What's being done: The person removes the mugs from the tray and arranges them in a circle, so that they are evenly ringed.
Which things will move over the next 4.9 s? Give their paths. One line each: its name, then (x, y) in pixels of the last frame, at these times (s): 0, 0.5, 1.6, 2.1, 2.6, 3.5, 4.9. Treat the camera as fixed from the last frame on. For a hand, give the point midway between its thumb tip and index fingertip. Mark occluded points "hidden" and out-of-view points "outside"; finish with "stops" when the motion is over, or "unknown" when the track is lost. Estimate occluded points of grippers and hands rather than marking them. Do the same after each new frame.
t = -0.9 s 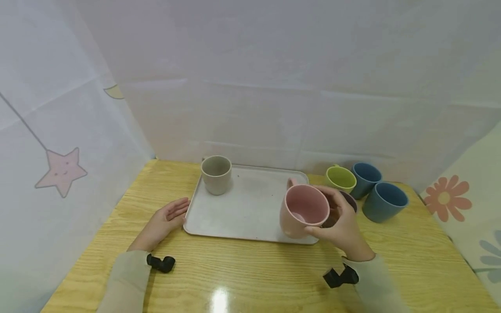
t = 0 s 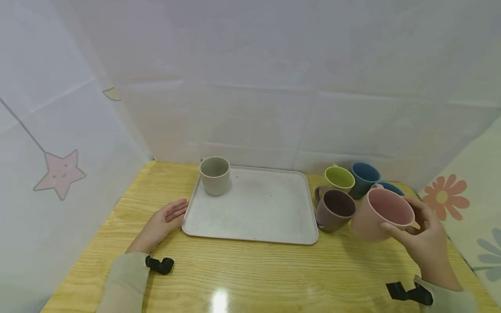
pink mug: (383, 215) (384, 224) (392, 229) (400, 223) stops
right hand: (385, 209) (385, 218) (395, 223) (404, 220) (408, 217) (321, 180) (215, 170)

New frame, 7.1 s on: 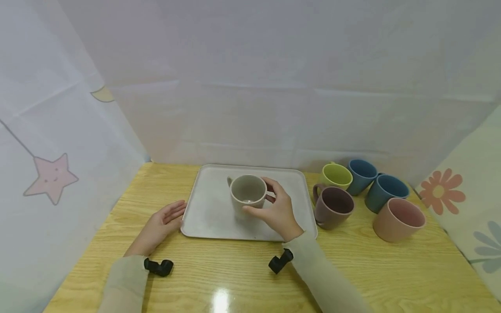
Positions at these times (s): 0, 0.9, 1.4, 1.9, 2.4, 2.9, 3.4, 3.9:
light gray mug: (248, 197) (314, 206) (355, 213) (385, 222) (381, 231) (372, 234) (372, 232) (368, 228)
right hand: (244, 193) (315, 203) (361, 210) (388, 216) (386, 225) (374, 227) stops

